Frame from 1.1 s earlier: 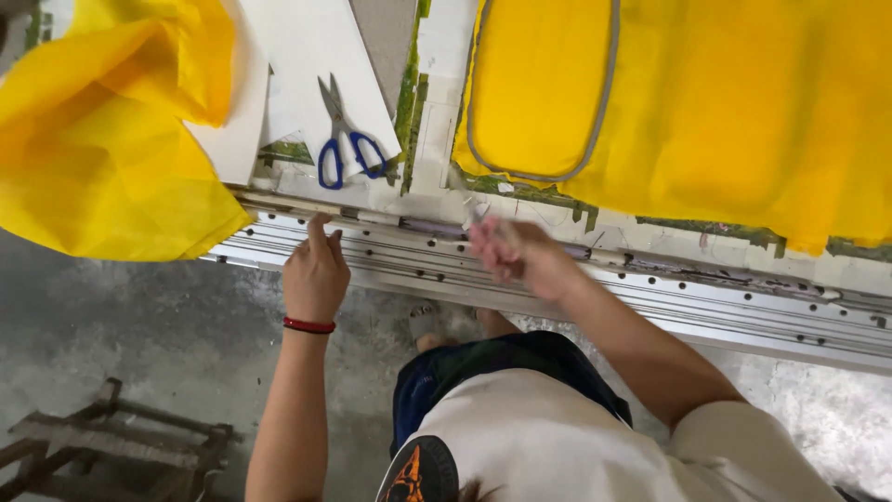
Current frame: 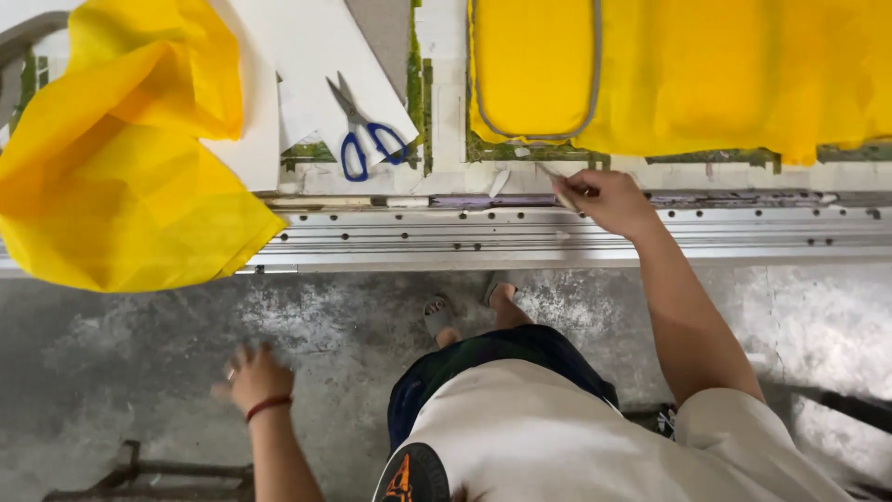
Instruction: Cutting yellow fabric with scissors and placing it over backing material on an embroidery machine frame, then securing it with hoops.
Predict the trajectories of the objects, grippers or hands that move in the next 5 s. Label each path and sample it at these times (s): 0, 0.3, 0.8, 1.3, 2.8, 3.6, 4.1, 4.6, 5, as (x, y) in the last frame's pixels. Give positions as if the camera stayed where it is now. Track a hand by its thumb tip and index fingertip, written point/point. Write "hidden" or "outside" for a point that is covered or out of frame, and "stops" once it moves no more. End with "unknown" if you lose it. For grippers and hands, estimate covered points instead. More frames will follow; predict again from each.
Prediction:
pink-handled scissors: (563, 188) (587, 183) (596, 188) stops
long yellow fabric sheet: (648, 72) (648, 72) (675, 39) (673, 37) (650, 55) (635, 62) (640, 70) (632, 67) (629, 71)
left hand: (281, 366)/(271, 344) (407, 226)/(412, 219) outside outside outside (481, 7)/(457, 1) (477, 18)/(463, 19) (475, 13)/(468, 19) (474, 11)/(468, 18)
right hand: (562, 192)/(561, 193) (595, 201)/(598, 182) (584, 138)/(585, 105) (472, 148)/(464, 100) outside outside (591, 1)/outside outside/(610, 4) (597, 19)/(604, 21)

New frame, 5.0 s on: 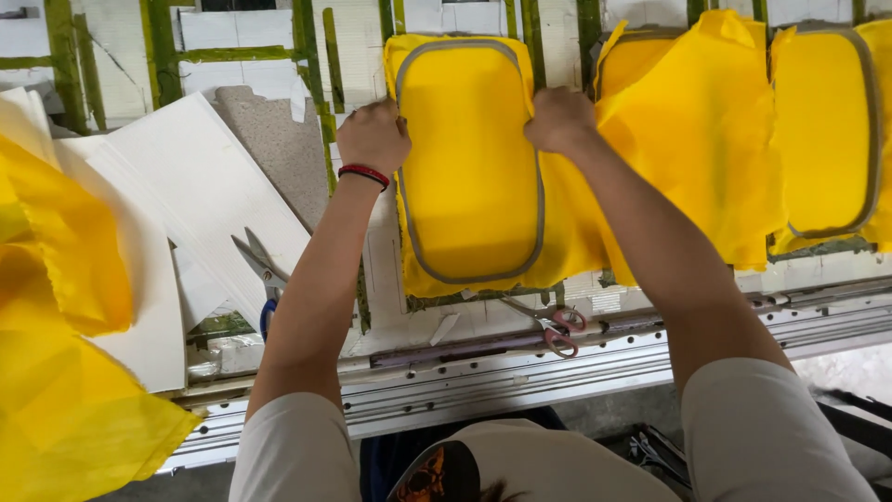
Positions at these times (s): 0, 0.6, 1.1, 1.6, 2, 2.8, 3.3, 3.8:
long yellow fabric sheet: (574, 173) (570, 176) (585, 157) (587, 163) (588, 162) (583, 156) (575, 155) (576, 155)
left hand: (398, 121)/(393, 127) (395, 162)/(391, 176) (400, 202)/(388, 217) (404, 211)/(394, 223) (404, 212)/(395, 225) (404, 211)/(391, 230) (404, 212)/(392, 231) (471, 244)/(454, 223)
right hand: (535, 127)/(543, 126) (535, 141)/(542, 136) (566, 178)/(594, 186) (538, 224)/(546, 236) (541, 264)/(540, 220) (557, 255)/(523, 255) (541, 249)/(525, 255) (557, 253)/(524, 258)

